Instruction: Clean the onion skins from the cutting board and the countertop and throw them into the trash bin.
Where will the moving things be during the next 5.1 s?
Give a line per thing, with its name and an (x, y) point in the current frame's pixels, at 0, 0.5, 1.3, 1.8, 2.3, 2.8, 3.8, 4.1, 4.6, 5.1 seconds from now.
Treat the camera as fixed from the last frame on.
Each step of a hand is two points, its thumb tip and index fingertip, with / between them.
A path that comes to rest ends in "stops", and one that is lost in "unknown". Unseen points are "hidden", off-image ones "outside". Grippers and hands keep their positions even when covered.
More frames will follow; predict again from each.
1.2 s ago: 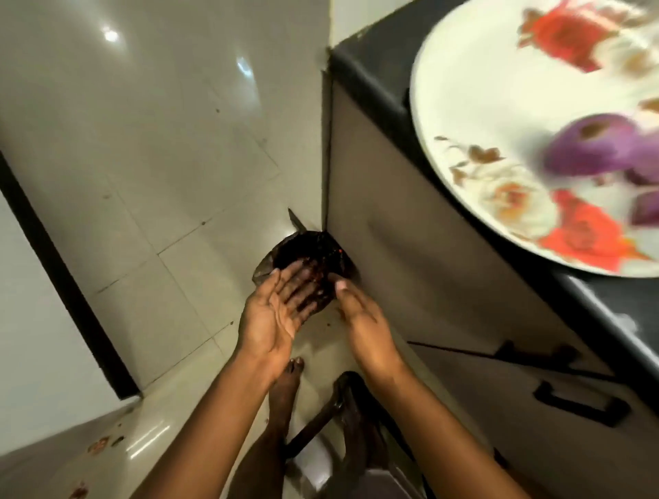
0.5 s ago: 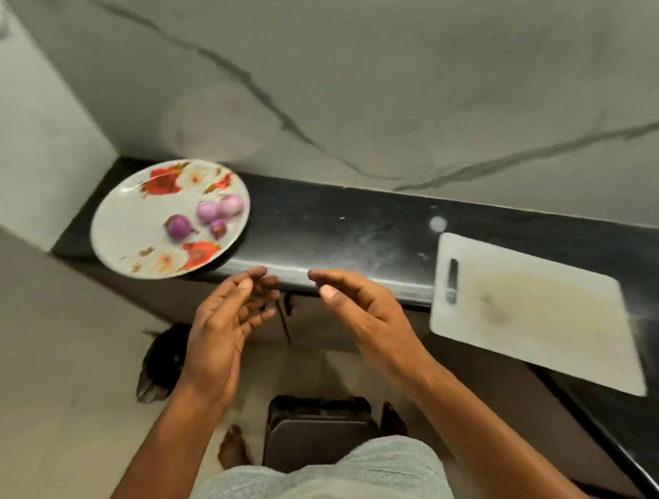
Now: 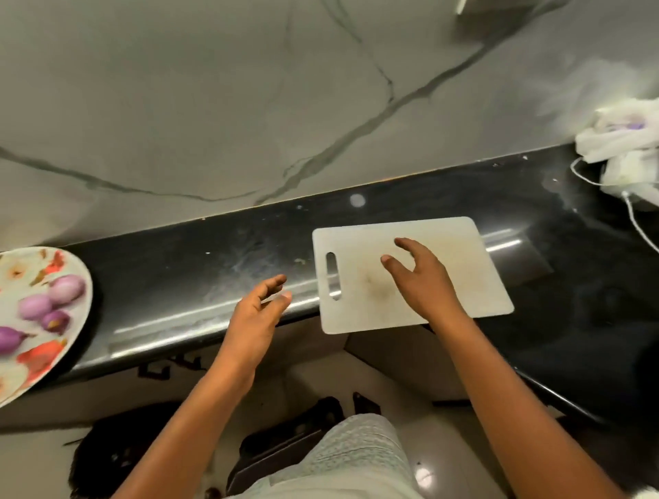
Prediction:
white plastic cutting board: (410, 273) (407, 273) (267, 265) (244, 266) (238, 266) stops
large dark purple onion: (7, 340) (7, 340) (7, 340) (7, 340) (7, 340) (3, 337) (147, 280) (195, 272) (203, 276) (198, 280)
pale pink peeled onion: (66, 289) (66, 289) (66, 289) (66, 289) (66, 289) (67, 286) (211, 258) (228, 264) (234, 266) (235, 266)
left hand: (287, 291)/(286, 274) (332, 297)/(334, 292) (161, 324)/(166, 298) (139, 326)/(145, 298) (59, 325)/(52, 309) (19, 334)/outside (146, 287)/(134, 262) (192, 276)/(193, 253) (208, 284)/(201, 256) (208, 287)/(195, 254)
right hand: (385, 254)/(396, 236) (467, 275)/(489, 262) (334, 254)/(350, 242) (313, 258)/(326, 236) (221, 260)/(223, 228) (43, 294)/(46, 263) (211, 268)/(192, 252) (225, 263)/(210, 253) (234, 274)/(221, 249) (227, 277)/(216, 245)

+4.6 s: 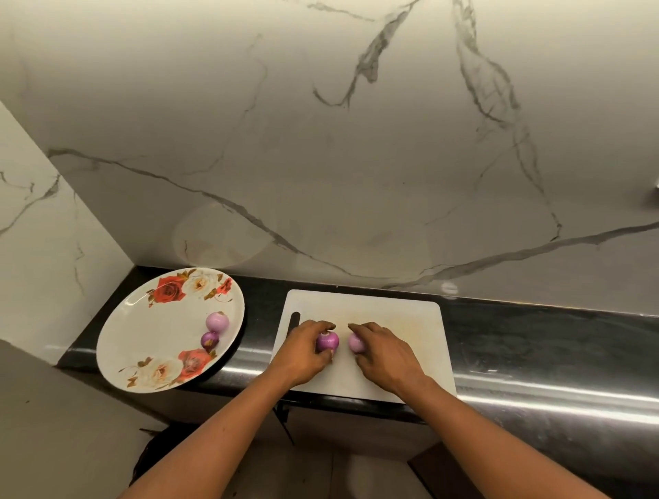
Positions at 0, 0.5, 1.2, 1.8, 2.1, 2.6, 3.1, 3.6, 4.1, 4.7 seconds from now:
pale pink peeled onion: (357, 343) (361, 344) (361, 362) (361, 362) (361, 362) (361, 362) (364, 362) (368, 361) (372, 361) (365, 347)
pale lilac peeled onion: (217, 322) (217, 322) (217, 322) (210, 323) (219, 308) (358, 311) (431, 350) stops
small dark purple onion: (210, 340) (210, 340) (210, 340) (188, 344) (197, 336) (315, 325) (400, 346) (398, 351) (409, 358) (409, 358)
left hand: (333, 351)/(333, 323) (332, 355)/(329, 319) (215, 333)/(201, 316) (192, 346)/(183, 337) (202, 339)/(193, 322) (320, 333)/(317, 314) (409, 343)/(400, 336) (406, 357)/(393, 330) (375, 375)/(380, 339) (384, 348)/(361, 332)
right hand: (357, 350)/(350, 323) (352, 352)/(350, 318) (284, 328)/(278, 300) (213, 335)/(210, 313) (215, 316)/(217, 293) (353, 322)/(356, 294) (426, 358)/(424, 334) (426, 360)/(427, 328) (423, 363)/(424, 325) (421, 360)/(424, 332)

